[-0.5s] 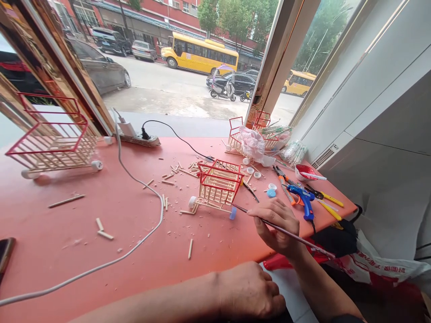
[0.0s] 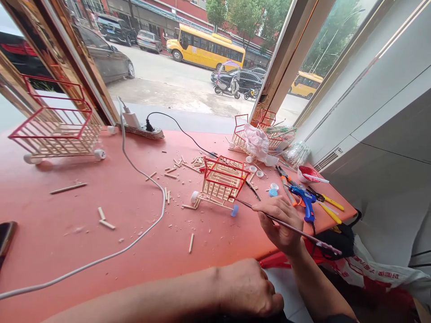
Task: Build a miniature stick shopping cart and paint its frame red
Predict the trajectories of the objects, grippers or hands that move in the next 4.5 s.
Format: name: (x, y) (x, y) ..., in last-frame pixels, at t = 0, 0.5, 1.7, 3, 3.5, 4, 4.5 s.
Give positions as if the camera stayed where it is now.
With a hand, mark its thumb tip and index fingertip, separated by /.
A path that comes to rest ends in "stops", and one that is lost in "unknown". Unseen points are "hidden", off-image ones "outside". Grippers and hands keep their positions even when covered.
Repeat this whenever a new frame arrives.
thin red-handled paintbrush: (288, 226) (297, 228) (285, 234) (286, 230) (277, 228) (277, 229) (271, 223)
right hand: (260, 210)/(253, 212) (268, 208)/(258, 207) (260, 213)/(249, 213) (257, 208)/(247, 209) (249, 206)/(240, 207) (250, 206)/(240, 208) (248, 204)/(238, 205)

